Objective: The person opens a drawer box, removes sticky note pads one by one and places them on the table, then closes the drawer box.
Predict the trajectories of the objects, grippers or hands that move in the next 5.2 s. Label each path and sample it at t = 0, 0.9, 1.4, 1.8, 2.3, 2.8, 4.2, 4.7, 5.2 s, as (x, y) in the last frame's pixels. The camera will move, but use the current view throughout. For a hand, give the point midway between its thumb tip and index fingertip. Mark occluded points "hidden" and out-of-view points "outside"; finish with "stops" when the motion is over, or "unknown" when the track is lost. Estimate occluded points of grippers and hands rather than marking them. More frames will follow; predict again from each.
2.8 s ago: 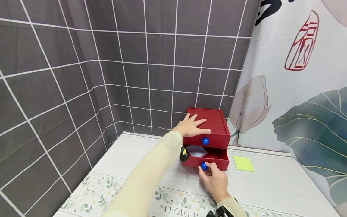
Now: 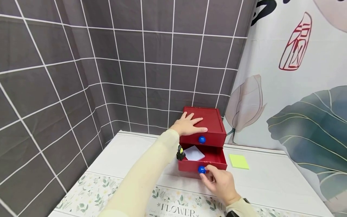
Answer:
light blue sticky note pad: (194, 154) (190, 153) (190, 154) (190, 154) (190, 152) (193, 151) (226, 142) (236, 142) (239, 144)
right hand: (206, 173) (201, 158) (199, 158) (200, 159) (200, 156) (203, 155) (237, 142) (247, 141) (250, 146)

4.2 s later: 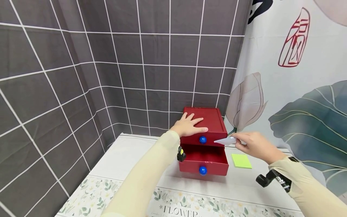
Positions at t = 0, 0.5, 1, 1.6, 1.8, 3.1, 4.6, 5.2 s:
light blue sticky note pad: (227, 141) (238, 141) (240, 144) (239, 151) (239, 153) (240, 161) stops
right hand: (238, 141) (249, 140) (251, 145) (248, 155) (249, 157) (245, 168) (234, 164) (206, 172)

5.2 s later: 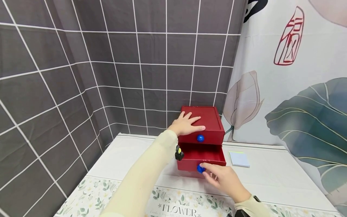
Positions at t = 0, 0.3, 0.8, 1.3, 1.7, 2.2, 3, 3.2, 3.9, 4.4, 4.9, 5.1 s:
red drawer with blue knob: (201, 161) (201, 161) (201, 158) (200, 154) (200, 152) stops
right hand: (204, 170) (199, 171) (201, 166) (200, 158) (200, 155) (200, 154) (200, 152) (200, 152) (200, 152) (201, 164) stops

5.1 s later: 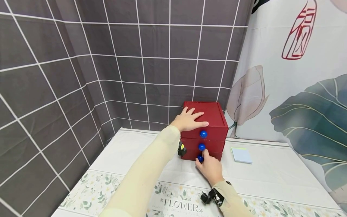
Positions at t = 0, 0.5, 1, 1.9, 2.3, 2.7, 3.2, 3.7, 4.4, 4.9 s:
red drawer with blue knob: (201, 156) (201, 157) (202, 158) (202, 162) (202, 164) (202, 165) (203, 166) (203, 167) stops
right hand: (203, 159) (203, 159) (203, 162) (204, 171) (204, 174) (205, 176) (205, 178) (205, 180) (204, 169) (192, 162)

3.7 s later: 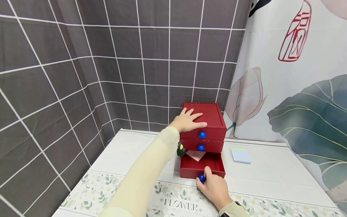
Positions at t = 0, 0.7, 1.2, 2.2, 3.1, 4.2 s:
pink sticky note pad: (196, 155) (196, 155) (194, 156) (193, 158) (195, 160) (210, 160)
right hand: (204, 179) (204, 169) (192, 162) (200, 166) (202, 167) (217, 159)

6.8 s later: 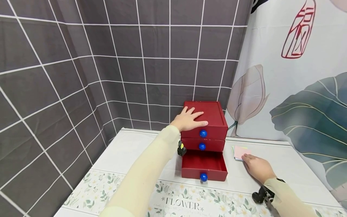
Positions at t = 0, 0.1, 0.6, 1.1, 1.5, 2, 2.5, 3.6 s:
red drawer with blue knob: (204, 167) (204, 167) (204, 167) (204, 167) (203, 167) (203, 165) (202, 160) (202, 156)
right hand: (247, 161) (247, 161) (241, 155) (216, 167) (203, 181) (202, 177) (201, 168) (200, 160)

